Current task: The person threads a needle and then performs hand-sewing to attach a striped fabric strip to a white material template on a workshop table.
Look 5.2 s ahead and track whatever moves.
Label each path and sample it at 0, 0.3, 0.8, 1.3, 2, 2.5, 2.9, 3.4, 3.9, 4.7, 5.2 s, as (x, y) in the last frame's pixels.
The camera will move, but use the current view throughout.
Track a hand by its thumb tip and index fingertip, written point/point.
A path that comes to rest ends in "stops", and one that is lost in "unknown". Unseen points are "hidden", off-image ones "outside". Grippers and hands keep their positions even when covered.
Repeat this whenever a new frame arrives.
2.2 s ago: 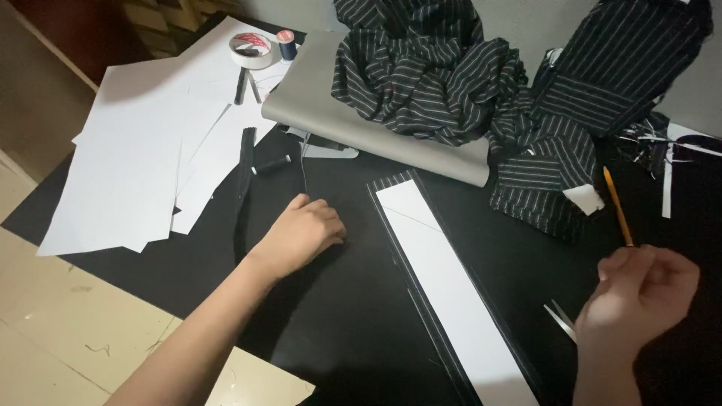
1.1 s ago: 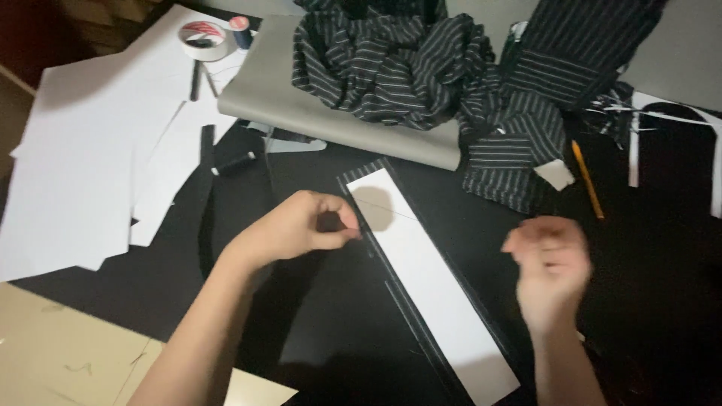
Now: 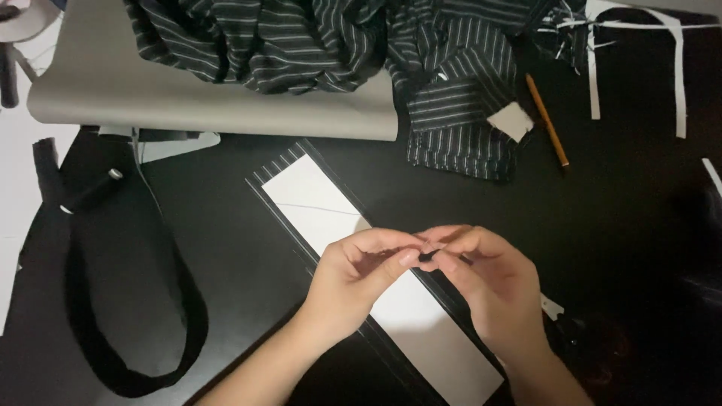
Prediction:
sewing needle: (426, 245) (426, 250) (427, 250) (427, 250) (428, 250) (411, 232) (409, 228) (421, 246) (429, 255) stops
left hand: (412, 257)/(424, 244) (414, 258)/(421, 251) (414, 259)/(420, 250) (414, 261)/(421, 252) (415, 261)/(421, 251) (400, 248)/(405, 222) (402, 246)/(414, 236) (418, 258)/(428, 258) (423, 266)/(431, 261) stops
right hand: (441, 257)/(435, 265) (439, 257)/(433, 261) (440, 259)/(440, 264) (439, 258)/(441, 260) (440, 254)/(442, 259) (440, 246)/(438, 251) (426, 259)/(422, 262) (440, 258)/(434, 269) stops

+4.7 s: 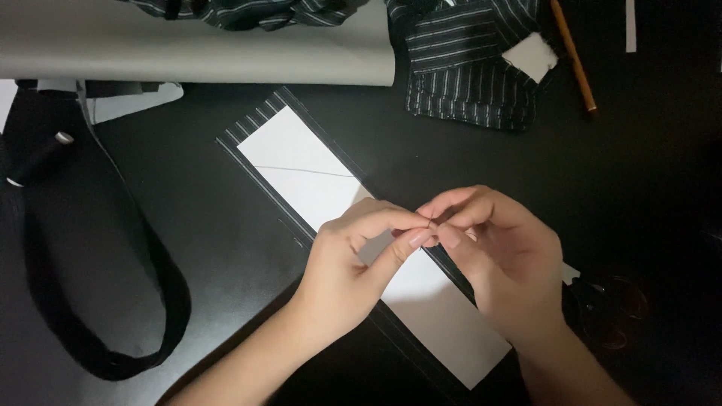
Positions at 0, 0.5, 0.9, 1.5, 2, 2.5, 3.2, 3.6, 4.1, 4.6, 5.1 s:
sewing needle: (431, 223) (432, 223) (432, 223) (432, 224) (433, 224) (419, 206) (417, 205) (419, 213) (421, 223) (427, 227) (428, 227)
left hand: (425, 237)/(434, 227) (426, 238)/(435, 228) (426, 238)/(435, 228) (424, 237)/(434, 227) (424, 237)/(434, 227) (411, 222)/(421, 218) (414, 224)/(422, 211) (407, 218)/(405, 225) (425, 239)/(428, 230) (427, 240)/(430, 234) (431, 241)/(430, 235)
right hand: (442, 228)/(441, 239) (441, 228)/(441, 239) (442, 228)/(443, 242) (442, 226)/(445, 237) (445, 226)/(442, 237) (443, 229)/(445, 240) (426, 231)/(424, 236) (426, 233)/(424, 244) (436, 230)/(432, 233) (432, 233)/(435, 238) (433, 234)/(438, 236)

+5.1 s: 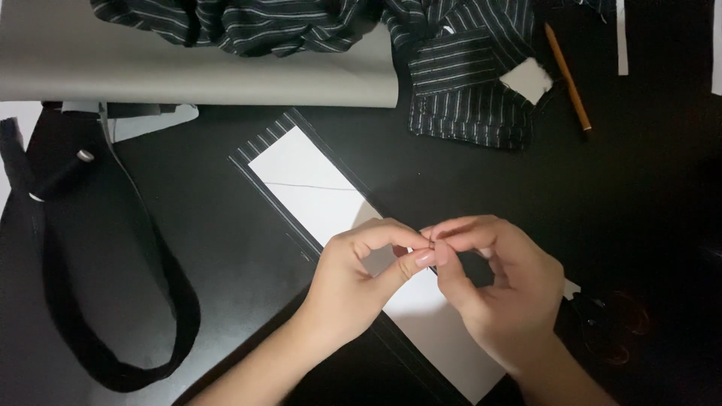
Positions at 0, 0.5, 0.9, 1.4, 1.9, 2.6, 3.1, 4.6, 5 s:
sewing needle: (431, 242) (432, 243) (433, 243) (406, 216) (412, 223) (429, 244) (433, 249) hidden (422, 262)
left hand: (433, 256)/(433, 251) (432, 257)/(432, 251) (433, 258)/(436, 252) (412, 236)/(416, 228) (418, 239)/(415, 237) (429, 256)/(434, 250) (434, 261)/(437, 258) (428, 255)/(433, 249) (423, 252)/(425, 239)
right hand: (435, 250)/(441, 252) (435, 247)/(441, 252) (436, 248)/(445, 250) (439, 248)/(442, 248) (430, 247)/(434, 258) (437, 251)/(442, 256) (432, 252)/(439, 260) (433, 250)/(425, 251) (434, 253)/(425, 256)

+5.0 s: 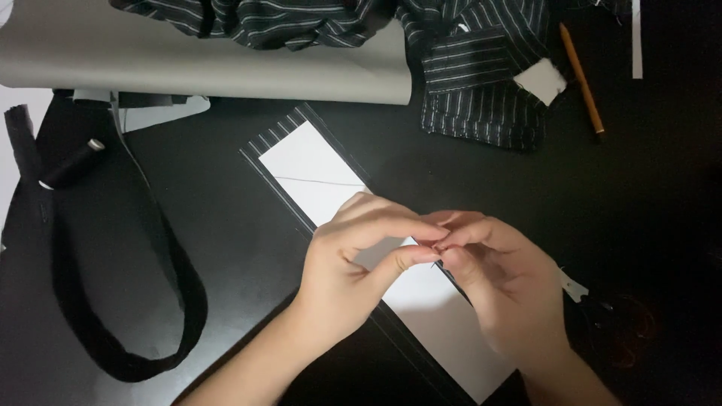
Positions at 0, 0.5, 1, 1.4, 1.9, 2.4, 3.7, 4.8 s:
sewing needle: (435, 261) (428, 266) (423, 265) (418, 277) (398, 291) (393, 312) (510, 190) (510, 190)
black thread spool: (71, 165) (71, 165) (71, 165) (71, 165) (71, 165) hidden (204, 153) (200, 153)
orange-handled scissors: (581, 294) (581, 294) (581, 294) (581, 294) (581, 294) (581, 294) (581, 294) (382, 254)
length of black thread: (320, 182) (320, 181) (302, 179) (318, 181) (352, 221) (363, 260) (339, 209) (340, 210)
left hand: (438, 251)/(441, 238) (428, 247)/(428, 243) (398, 224)/(409, 192) (413, 249)/(407, 255) (235, 167)/(244, 168) (118, 192)/(128, 196) (210, 160)/(203, 146) (177, 158)/(218, 149)
right hand: (447, 252)/(438, 255) (437, 256)/(433, 258) (436, 253)/(423, 258) (426, 263)/(415, 265) (402, 273)/(406, 279) (394, 297)/(389, 301) (536, 208)/(541, 186) unknown

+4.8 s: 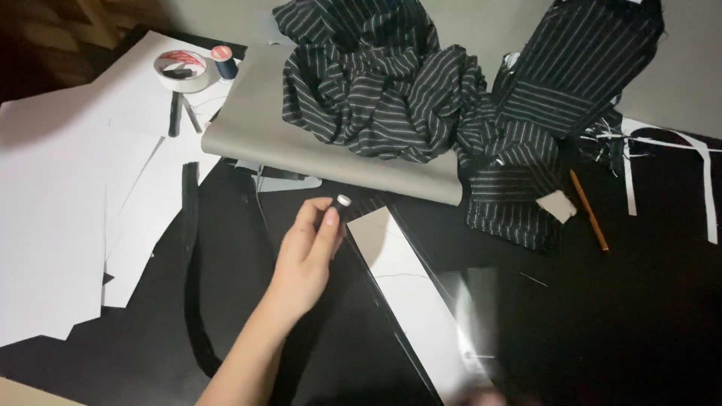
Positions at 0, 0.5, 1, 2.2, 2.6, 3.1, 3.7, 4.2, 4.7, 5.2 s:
black thread spool: (336, 214) (353, 225) (219, 202) (227, 215) stops
orange-handled scissors: (455, 307) (396, 289) (610, 343) stops
length of black thread: (400, 275) (399, 270) (397, 265) (380, 267) hidden hidden hidden hidden (489, 295) (489, 290)
left hand: (331, 215)/(346, 214) (352, 232)/(346, 211) (217, 212)/(215, 200) (309, 252)/(310, 249) (307, 248)/(309, 245) (310, 248)/(312, 246) (469, 289)/(474, 269) (508, 304)/(508, 299) (486, 287)/(489, 281) (484, 286)/(488, 281)

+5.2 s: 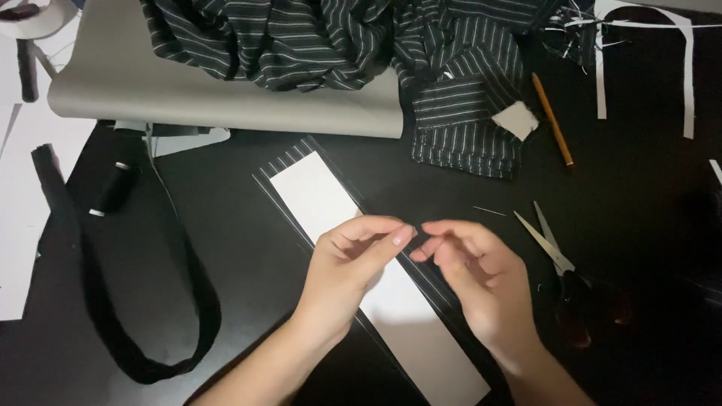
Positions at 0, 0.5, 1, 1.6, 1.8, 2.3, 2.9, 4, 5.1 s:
length of black thread: (419, 237) (425, 243) hidden hidden hidden (441, 264) (431, 270) (422, 268) (424, 265)
left hand: (405, 237)/(410, 229) (414, 242)/(416, 240) (381, 223)/(385, 215) (401, 235)/(404, 230) (394, 235)/(397, 237) (431, 270)/(433, 261) (426, 261)/(428, 260) (421, 254)/(424, 248) (415, 249)/(420, 244)
right hand: (441, 249)/(424, 233) (436, 252)/(423, 252) (443, 242)/(432, 247) (432, 260)/(435, 244) (438, 259)/(444, 236) (449, 270)/(461, 251) (435, 278)/(442, 252) (425, 281)/(427, 270) (428, 277)/(446, 269)

